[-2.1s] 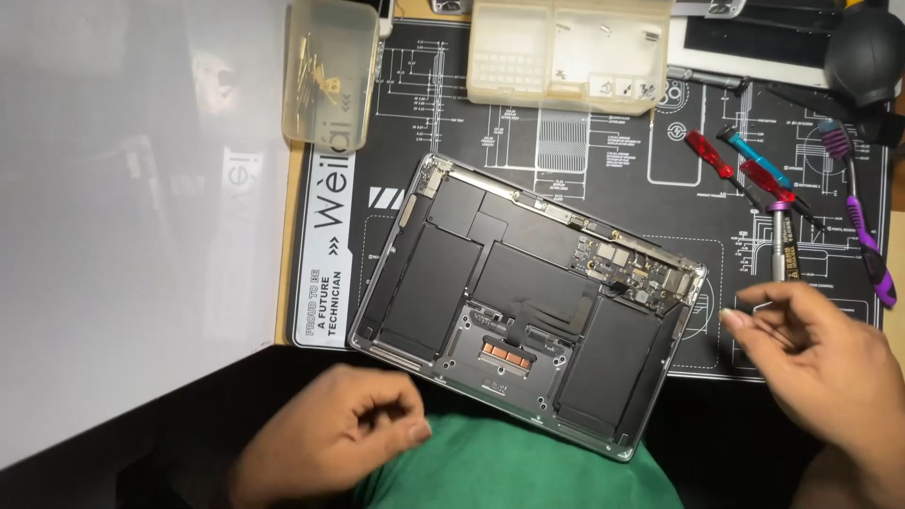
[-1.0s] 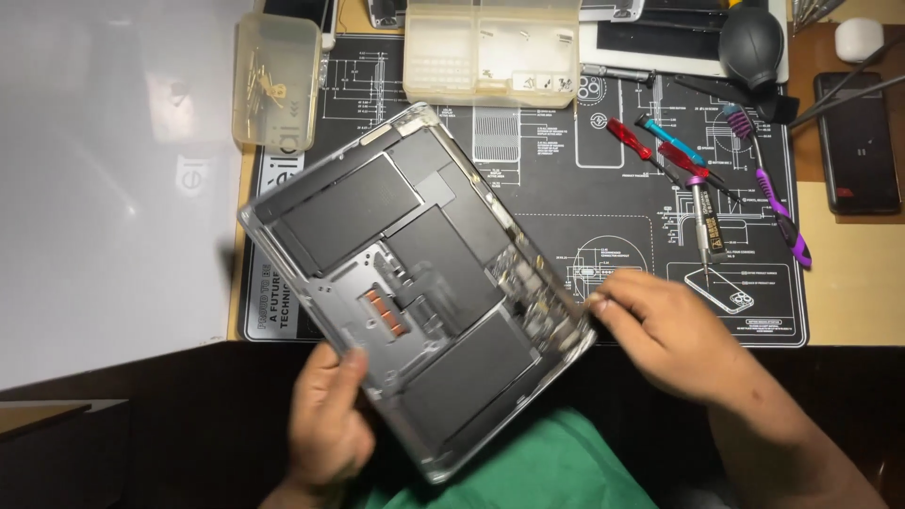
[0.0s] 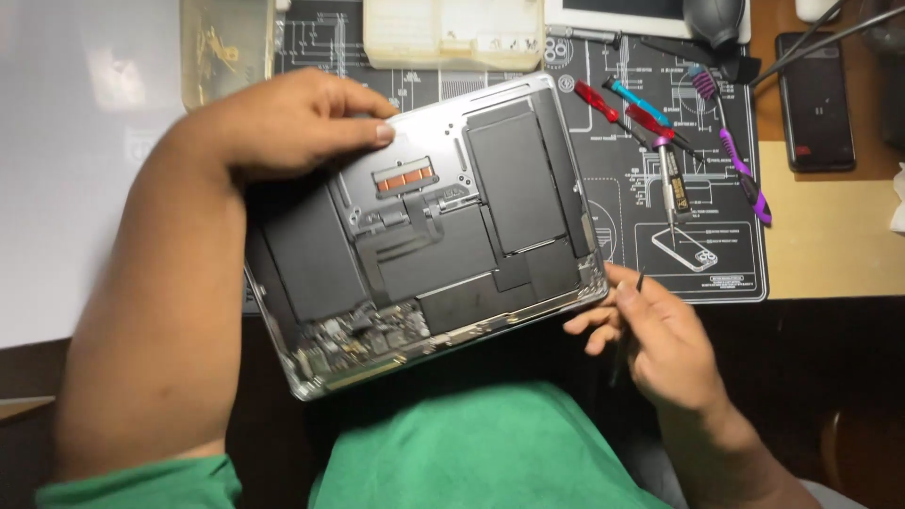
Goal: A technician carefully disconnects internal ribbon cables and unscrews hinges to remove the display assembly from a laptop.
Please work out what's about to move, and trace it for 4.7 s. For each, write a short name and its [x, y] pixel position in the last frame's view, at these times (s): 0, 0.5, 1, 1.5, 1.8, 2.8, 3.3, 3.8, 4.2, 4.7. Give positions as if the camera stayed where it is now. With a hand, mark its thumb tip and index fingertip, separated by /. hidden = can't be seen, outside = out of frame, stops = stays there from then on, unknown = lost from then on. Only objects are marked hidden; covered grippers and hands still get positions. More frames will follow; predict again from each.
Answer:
opened silver laptop: [421, 235] [437, 236] [441, 232] [442, 232] [442, 233] [439, 224] stops
long thin antenna bar: [452, 341] [431, 330] [427, 325] [424, 326] [424, 328] hidden hidden hidden hidden hidden
left hand: [388, 136]/[409, 141] [431, 141]/[443, 140] [438, 139]/[427, 136] [434, 139]/[435, 124] [434, 144]/[429, 129] [506, 336]/[524, 274] stops
right hand: [626, 286]/[595, 271] [619, 325]/[601, 338] [637, 340]/[615, 307] [625, 325]/[600, 317] [620, 326]/[599, 316] [624, 332]/[600, 321] [632, 362]/[597, 323] [626, 332]/[599, 316] stops

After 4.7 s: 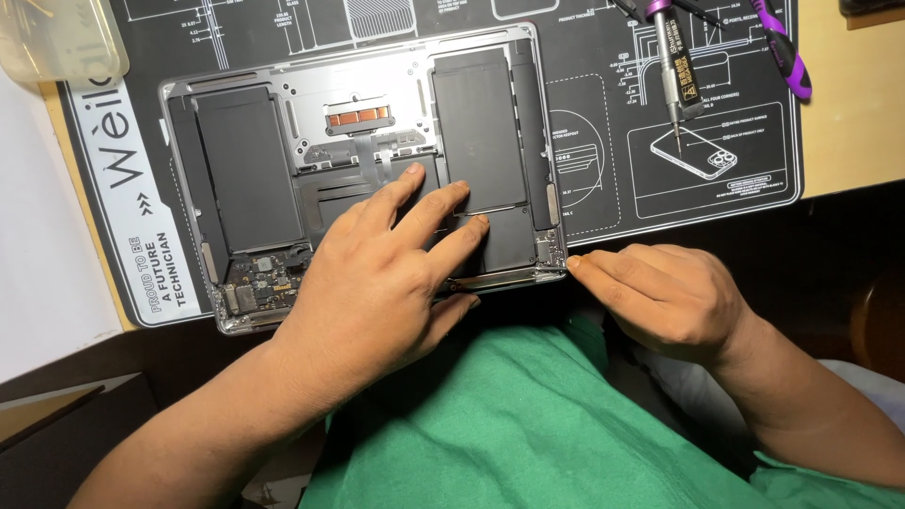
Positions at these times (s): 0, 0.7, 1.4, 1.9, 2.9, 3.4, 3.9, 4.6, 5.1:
black tweezers: hidden hidden hidden hidden [524, 307] [539, 293] [543, 295] [551, 293] [547, 301]
left hand: [472, 300]/[478, 223] [471, 297]/[479, 221] [468, 296]/[477, 223] [470, 293]/[476, 220] [379, 304]/[367, 269] [374, 300]/[366, 277] [372, 300]/[351, 282] [347, 304]/[329, 287] [346, 298]/[330, 289]
right hand: [603, 275]/[575, 264] [601, 274]/[574, 264] [601, 272]/[574, 262] [603, 280]/[577, 259] [511, 291]/[524, 262] [532, 288]/[543, 272] [536, 288]/[543, 271] [542, 288]/[549, 272] [532, 296]/[540, 273]

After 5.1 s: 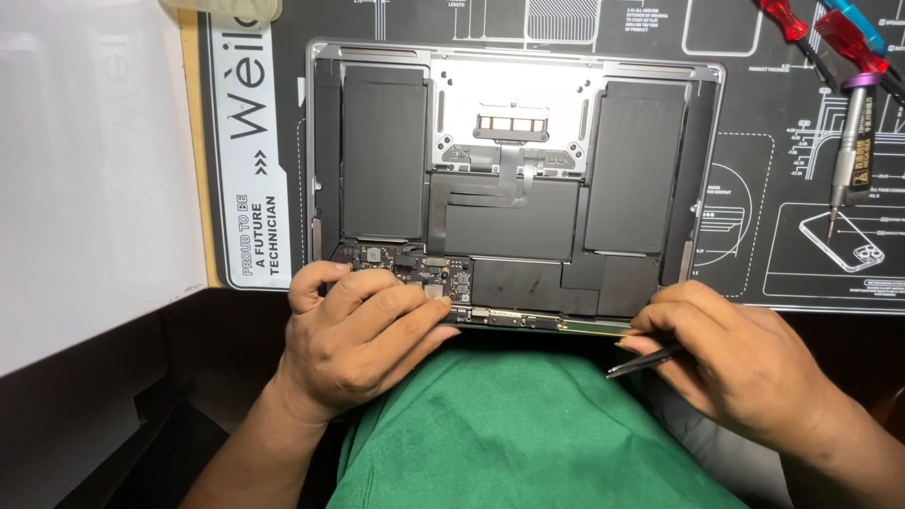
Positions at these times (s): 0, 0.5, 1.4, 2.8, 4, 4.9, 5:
black tweezers: [648, 359] [651, 367] [675, 328] [666, 336] [635, 336] [664, 331] [663, 331]
long thin antenna bar: [498, 317] [498, 317] [526, 295] [531, 290] [529, 290] stops
left hand: [458, 318]/[442, 303] [455, 315]/[445, 305] [488, 294]/[474, 282] [481, 282]/[477, 275] [488, 294]/[484, 280] [484, 303]/[481, 283] [484, 303]/[484, 279]
right hand: [632, 349]/[645, 327] [630, 351]/[642, 327] [663, 314]/[679, 290] [708, 323]/[675, 271] [680, 292]/[650, 273] [701, 297]/[668, 272] [693, 305]/[668, 271]

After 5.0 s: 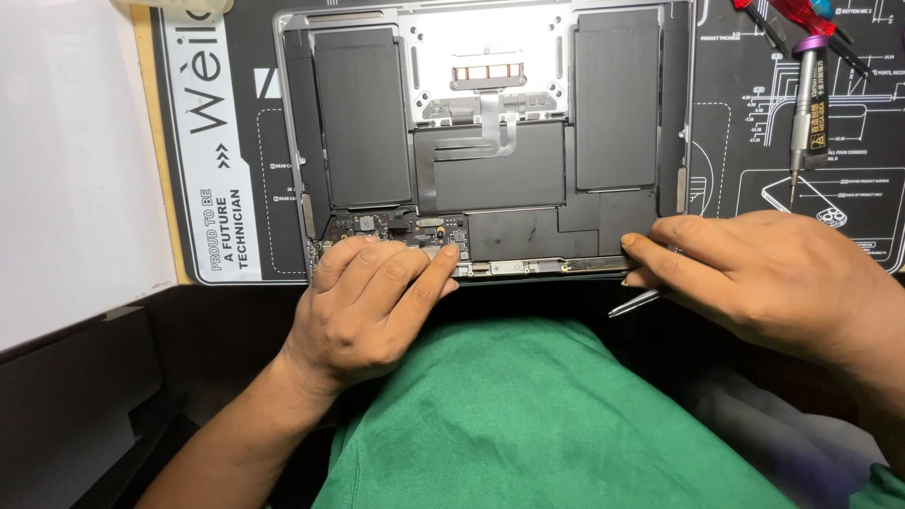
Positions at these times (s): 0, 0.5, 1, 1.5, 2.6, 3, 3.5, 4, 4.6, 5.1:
black tweezers: [639, 300] [648, 310] [666, 287] [665, 285] [670, 297] [672, 295] [667, 299] [669, 299] [666, 302] [664, 305]
left hand: [454, 276]/[455, 253] [449, 292]/[441, 259] [423, 281]/[407, 275] [421, 278]/[407, 267] [426, 281]/[417, 267] [427, 279]/[419, 269] [432, 286]/[419, 273] [428, 279]/[413, 265] stops
right hand: [668, 272]/[641, 240] [652, 281]/[658, 250] [654, 289]/[666, 266] [673, 287]/[666, 264] [659, 283]/[666, 259] [658, 280]/[666, 254] [653, 281]/[660, 251] stops

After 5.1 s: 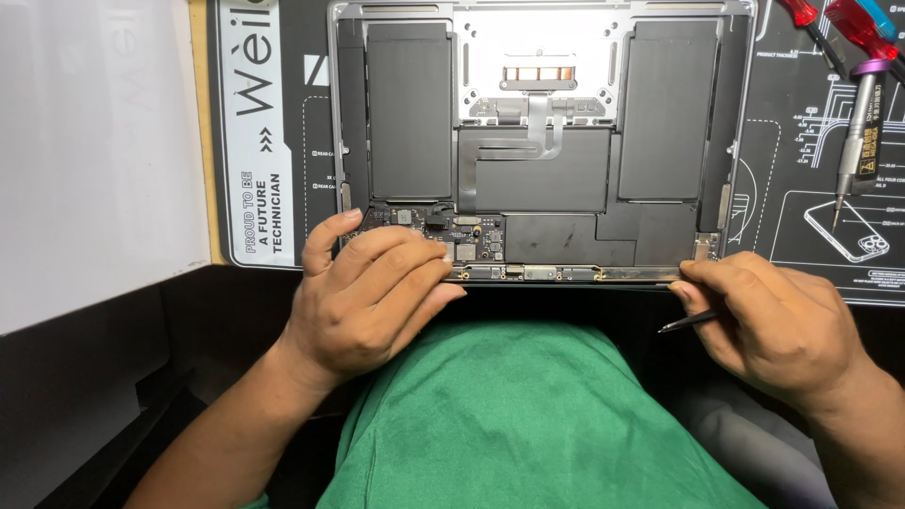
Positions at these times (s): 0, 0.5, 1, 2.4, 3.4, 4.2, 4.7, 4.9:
black tweezers: [693, 320] [694, 321] [694, 319] [678, 324] [680, 323] [819, 314] [764, 301] [761, 295]
left hand: [461, 279]/[443, 266] [448, 273]/[438, 260] [433, 292]/[431, 278] [397, 293]/[378, 262] [395, 288]/[382, 265] [403, 279]/[385, 268] stops
right hand: [682, 291]/[689, 267] [684, 289]/[692, 272] [684, 290]/[691, 267] [669, 291]/[683, 262] [668, 302]/[682, 259] [786, 308]/[753, 269] [837, 320]/[801, 297] [750, 298]/[781, 273]

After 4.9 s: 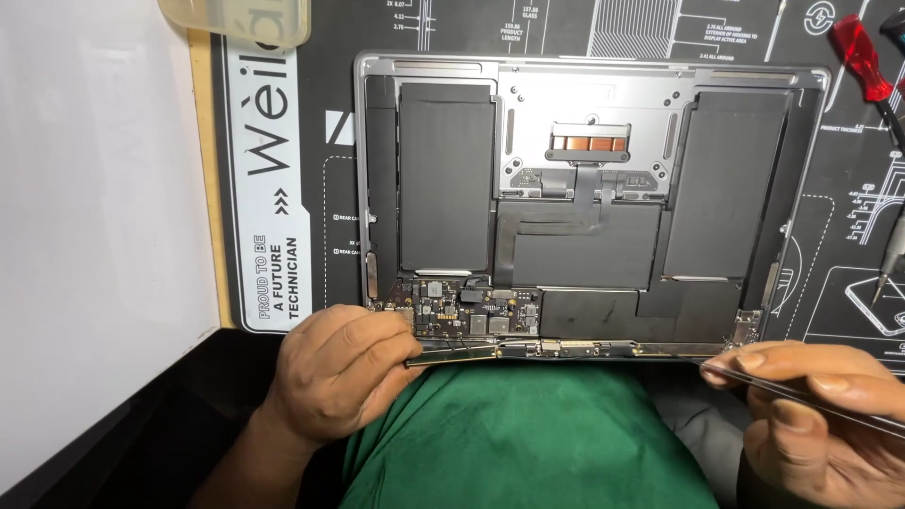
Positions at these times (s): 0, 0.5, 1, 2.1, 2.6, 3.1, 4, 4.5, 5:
black tweezers: [806, 399] [747, 413] [675, 397] [645, 396] [650, 379] [650, 323] [652, 396] [622, 445] [590, 451]
right hand: [793, 397]/[831, 382] [733, 425]/[732, 402] [662, 397]/[661, 387] [633, 395]/[623, 387] [637, 376]/[636, 371] [637, 339]/[631, 309] [635, 407]/[636, 385] [615, 449]/[628, 446] [586, 444]/[591, 447]

